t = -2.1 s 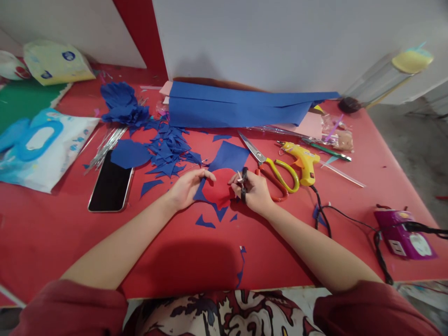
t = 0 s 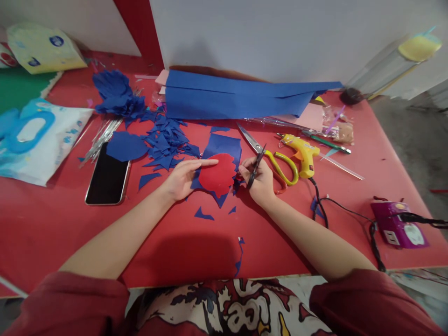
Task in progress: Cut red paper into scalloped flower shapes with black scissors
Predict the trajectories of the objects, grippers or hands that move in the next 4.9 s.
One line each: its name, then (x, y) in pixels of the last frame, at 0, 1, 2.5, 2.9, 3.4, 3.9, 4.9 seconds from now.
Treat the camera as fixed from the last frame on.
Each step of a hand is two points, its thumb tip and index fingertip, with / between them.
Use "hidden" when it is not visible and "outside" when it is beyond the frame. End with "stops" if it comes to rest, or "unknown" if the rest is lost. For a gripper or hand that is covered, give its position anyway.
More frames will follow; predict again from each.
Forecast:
black-handled scissors: (255, 169) (259, 166) (254, 169) (254, 170) (253, 170) (253, 171) (269, 164)
red scalloped paper shape: (218, 174) (221, 173) (219, 171) (219, 170) (219, 171) (222, 176) (215, 186)
folded blue paper piece: (218, 171) (222, 169) (220, 167) (220, 167) (220, 167) (224, 171) (220, 180)
left hand: (203, 163)/(215, 163) (202, 162)/(219, 162) (200, 161)/(218, 160) (200, 161)/(218, 161) (201, 161)/(219, 161) (207, 169)/(222, 167) (220, 177)/(219, 177)
right hand: (238, 166)/(245, 170) (233, 166)/(242, 174) (228, 171)/(240, 173) (228, 171)/(239, 172) (229, 170)/(239, 172) (228, 173)/(238, 177) unknown

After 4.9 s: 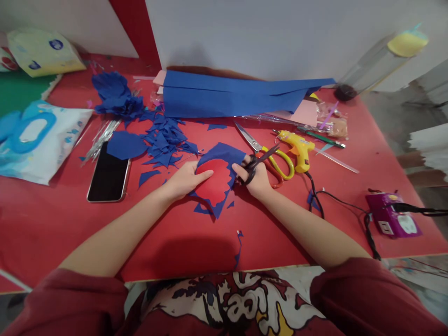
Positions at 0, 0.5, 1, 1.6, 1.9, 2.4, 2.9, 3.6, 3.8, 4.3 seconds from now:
black-handled scissors: (265, 158) (273, 155) (265, 155) (247, 166) (252, 173) (245, 180) (242, 186) (237, 189) stops
red scalloped paper shape: (213, 181) (203, 184) (197, 184) (198, 177) (196, 177) (187, 164) (187, 161) (195, 173) stops
folded blue paper piece: (218, 175) (216, 173) (209, 175) (204, 169) (202, 170) (192, 159) (192, 155) (199, 169) stops
left hand: (217, 172)/(216, 173) (209, 178)/(211, 175) (206, 179)/(203, 177) (204, 172)/(204, 170) (202, 172)/(202, 169) (187, 154)/(186, 157) (188, 151)/(188, 152) (196, 163)/(195, 165) stops

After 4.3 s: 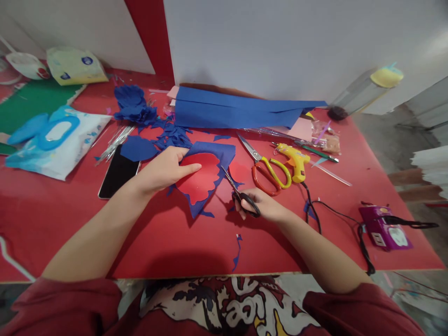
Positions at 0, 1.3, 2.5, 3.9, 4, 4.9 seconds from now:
red scalloped paper shape: (199, 176) (203, 177) (206, 182) stops
folded blue paper piece: (203, 173) (207, 172) (208, 179) stops
left hand: (204, 167)/(203, 168) (206, 167)/(204, 169) (212, 172)/(212, 171) (214, 174)/(218, 168) stops
right hand: (240, 203)/(239, 212) (241, 198)/(236, 210) (245, 198)/(233, 214) stops

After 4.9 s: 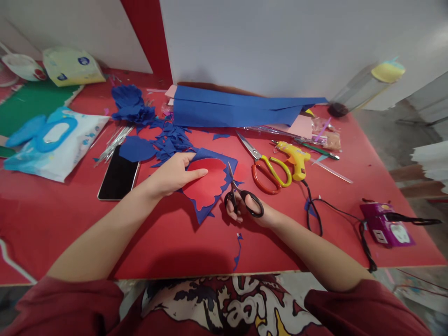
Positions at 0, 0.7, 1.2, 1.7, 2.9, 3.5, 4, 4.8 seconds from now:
red scalloped paper shape: (206, 182) (205, 181) (207, 183) (207, 183) (208, 183) (208, 185) (204, 189) (199, 192)
folded blue paper piece: (207, 180) (207, 180) (208, 181) (208, 181) (209, 183) (210, 183) (207, 187) (204, 191)
left hand: (212, 171)/(213, 166) (211, 170)/(214, 162) (213, 172)/(215, 165) (213, 172)/(216, 163) (215, 172)/(218, 162) (214, 174)/(216, 164) (213, 181)/(219, 163) (207, 183)/(213, 159)

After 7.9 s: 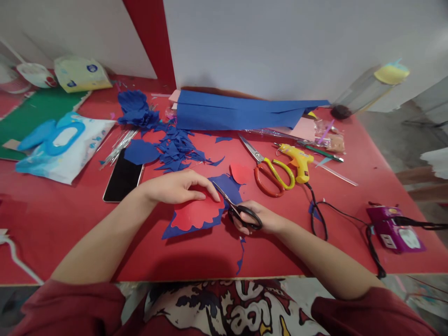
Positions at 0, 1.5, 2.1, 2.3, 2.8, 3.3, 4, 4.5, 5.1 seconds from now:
black-handled scissors: (235, 208) (232, 213) (230, 213) (230, 212) (230, 212) (232, 207) (239, 199) (248, 198) (268, 179)
red scalloped paper shape: (198, 209) (194, 220) (191, 221) (192, 221) (193, 220) (194, 219) (211, 221) (217, 214) (234, 180)
folded blue paper piece: (200, 208) (194, 221) (192, 222) (193, 222) (193, 222) (193, 221) (209, 228) (216, 217) (233, 183)
left hand: (204, 195)/(217, 203) (205, 208)/(212, 219) (203, 210)/(210, 226) (203, 210)/(210, 227) (203, 209)/(203, 224) (204, 207)/(204, 223) (215, 205)/(222, 218) (211, 206)/(221, 213) (211, 177)/(210, 167)
right hand: (240, 215)/(242, 228) (238, 218)/(238, 232) (237, 220)/(236, 233) (237, 218)/(237, 232) (236, 220)/(239, 231) (238, 210)/(237, 225) (223, 220)/(232, 216) (227, 212)/(237, 211) (244, 186)/(255, 188)

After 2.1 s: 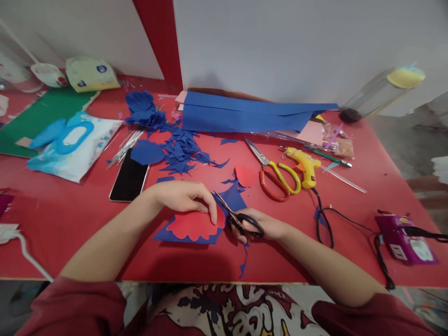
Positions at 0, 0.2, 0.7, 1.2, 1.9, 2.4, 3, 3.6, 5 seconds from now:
black-handled scissors: (235, 217) (235, 216) (235, 215) (237, 211) (244, 203) (253, 202) (274, 183) (272, 186) (264, 188)
red scalloped paper shape: (196, 223) (197, 224) (197, 223) (198, 222) (215, 224) (222, 217) (240, 183) (238, 186) (229, 194)
folded blue paper piece: (197, 224) (197, 225) (197, 225) (197, 223) (213, 231) (220, 220) (238, 186) (237, 190) (229, 198)
left hand: (208, 212)/(215, 229) (208, 212)/(215, 230) (208, 212)/(207, 226) (208, 209)/(208, 226) (220, 208)/(226, 221) (216, 209)/(225, 216) (217, 180)/(216, 170) (237, 189)/(234, 190) (232, 190)/(228, 187)
right hand: (242, 224)/(240, 237) (242, 223)/(241, 236) (242, 224)/(243, 235) (244, 214)/(241, 229) (227, 224)/(237, 219) (231, 216)/(241, 214) (249, 190)/(260, 191) (248, 190)/(257, 196) (244, 195)/(251, 197)

